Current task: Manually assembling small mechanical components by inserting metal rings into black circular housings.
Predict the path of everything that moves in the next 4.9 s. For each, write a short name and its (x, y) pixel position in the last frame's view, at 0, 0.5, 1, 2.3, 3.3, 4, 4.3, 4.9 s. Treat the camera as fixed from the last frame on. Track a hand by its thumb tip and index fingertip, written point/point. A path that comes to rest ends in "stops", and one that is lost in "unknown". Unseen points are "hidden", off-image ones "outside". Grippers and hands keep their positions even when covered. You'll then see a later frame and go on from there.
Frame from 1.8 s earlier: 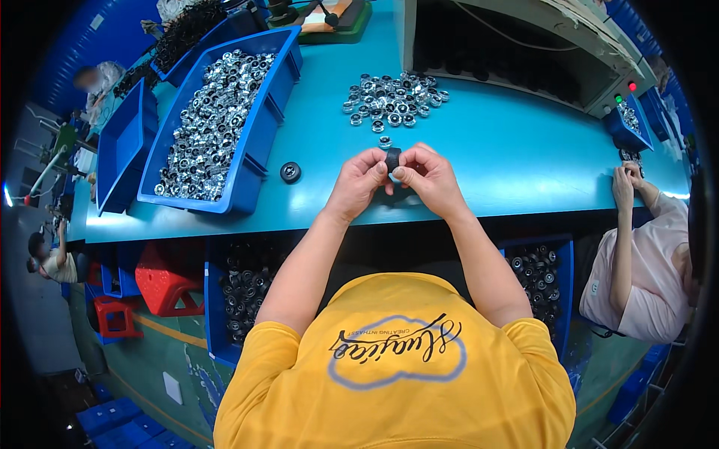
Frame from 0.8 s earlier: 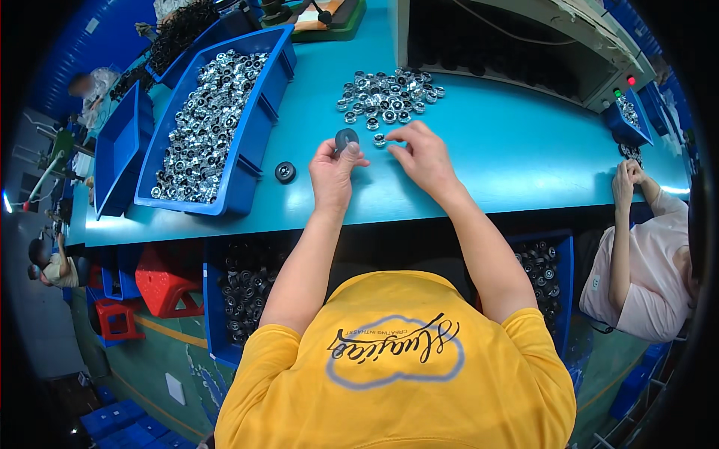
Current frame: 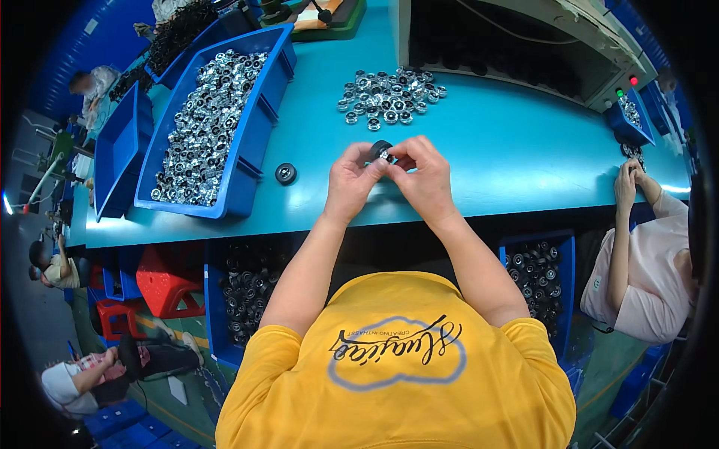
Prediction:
black rubber tire: (379, 152) (386, 157) (379, 159) (392, 161) (392, 156) (390, 158) (390, 156) (335, 126)
chrome wheel hub: (385, 156) (386, 162) (379, 162) (393, 161) (393, 157) (391, 157) (391, 157) (330, 154)
left hand: (379, 158)/(381, 152) (384, 163)/(385, 153) (377, 159)/(378, 152) (395, 174)/(396, 147) (393, 174)/(394, 143) (389, 175)/(396, 144) (389, 174)/(393, 143) (344, 147)/(339, 114)
right hand: (385, 167)/(393, 154) (388, 167)/(391, 152) (385, 161)/(388, 155) (401, 159)/(404, 156) (402, 155)/(401, 154) (397, 154)/(396, 152) (400, 152)/(395, 147) (405, 159)/(404, 148)

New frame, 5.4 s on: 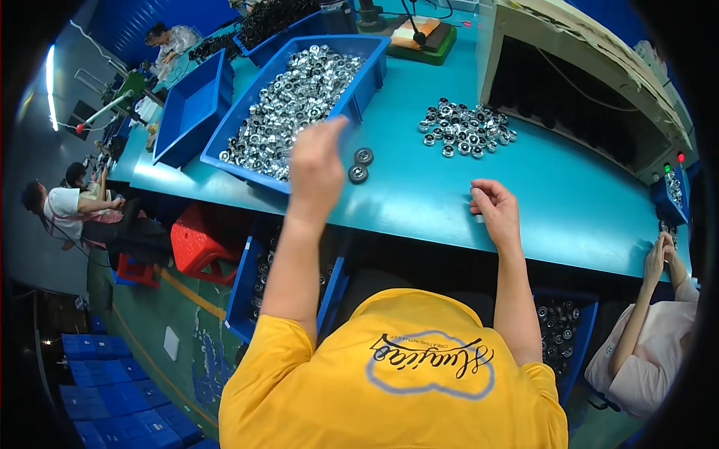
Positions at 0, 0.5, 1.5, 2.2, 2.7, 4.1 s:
handful of chrome hubs: hidden (310, 138) (471, 109) hidden hidden hidden
black rubber tire: hidden hidden hidden (554, 125) (471, 151) (474, 160)
left hand: (331, 140)/(342, 121) (314, 148)/(316, 124) (463, 119)/(471, 112) (491, 161)/(492, 156) (469, 163)/(468, 154) (468, 165)/(471, 166)
right hand: (474, 191)/(473, 185) (473, 194)/(472, 188) (466, 198)/(464, 190) (545, 130)/(548, 127) (473, 158)/(472, 162) (476, 165)/(475, 169)

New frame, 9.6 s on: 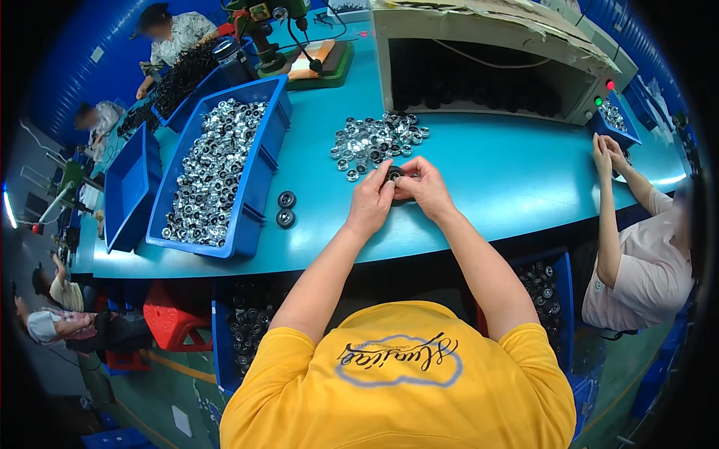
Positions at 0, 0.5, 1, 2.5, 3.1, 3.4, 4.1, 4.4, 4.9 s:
black rubber tire: (394, 176) (394, 179) (395, 179) (399, 181) (394, 180) (391, 179) (394, 175) (393, 175) (292, 176)
chrome wheel hub: (395, 177) (394, 180) (396, 179) (401, 181) (395, 179) (389, 180) (394, 176) (394, 175) (338, 178)
left hand: (391, 183)/(391, 162) (390, 184)/(394, 167) (398, 188)/(397, 163) (404, 195)/(401, 170) (400, 192)/(398, 171) (397, 186)/(392, 178) (392, 183)/(392, 164) (396, 190)/(393, 165) (300, 182)/(286, 176)
right hand: (396, 178)/(400, 172) (396, 179)/(402, 176) (399, 175)/(396, 172) (407, 177)/(401, 174) (404, 176)/(398, 178) (396, 193)/(390, 176) (401, 179)/(395, 166) (402, 176)/(395, 167) (412, 162)/(409, 157)

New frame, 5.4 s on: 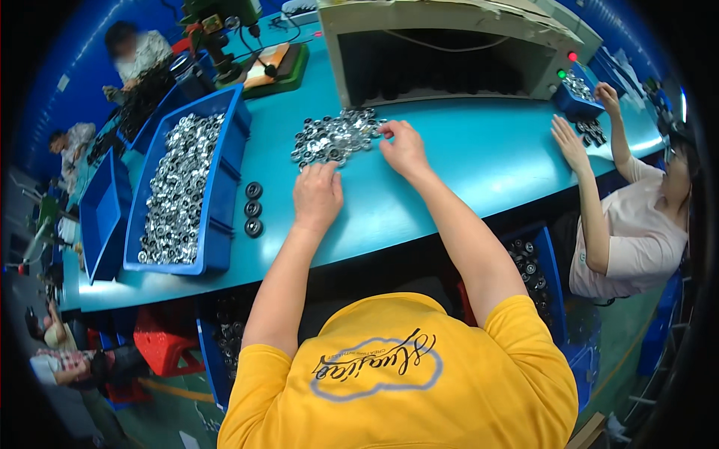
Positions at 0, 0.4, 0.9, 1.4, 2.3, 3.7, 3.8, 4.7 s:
chrome wheel hub: hidden (385, 127) (378, 171) (374, 166) hidden hidden hidden hidden
left hand: (335, 178)/(334, 165) (332, 169)/(331, 155) (372, 184)/(377, 162) (372, 186)/(375, 168) (355, 177)/(355, 176) (359, 179)/(357, 180) (361, 181)/(357, 182) (352, 174)/(356, 173)
right hand: (388, 141)/(383, 132) (386, 134)/(387, 123) (373, 174)/(374, 171) (408, 96)/(405, 91) (358, 173)/(361, 176) (360, 176)/(363, 180) (361, 179)/(365, 182) (365, 169)/(360, 169)

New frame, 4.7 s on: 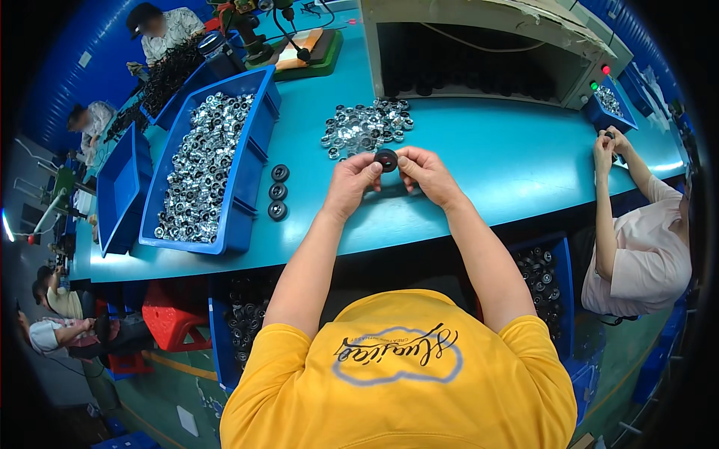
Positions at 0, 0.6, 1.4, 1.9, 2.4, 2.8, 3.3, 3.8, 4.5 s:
left hand: (382, 165)/(386, 164) (374, 161)/(379, 168) (369, 157)/(376, 159) (379, 164)/(382, 163) stops
right hand: (395, 161)/(390, 161) (387, 179)/(388, 171) (388, 170)/(385, 148) (386, 173)/(390, 160) (384, 172)/(388, 154) (387, 167)/(388, 156) stops

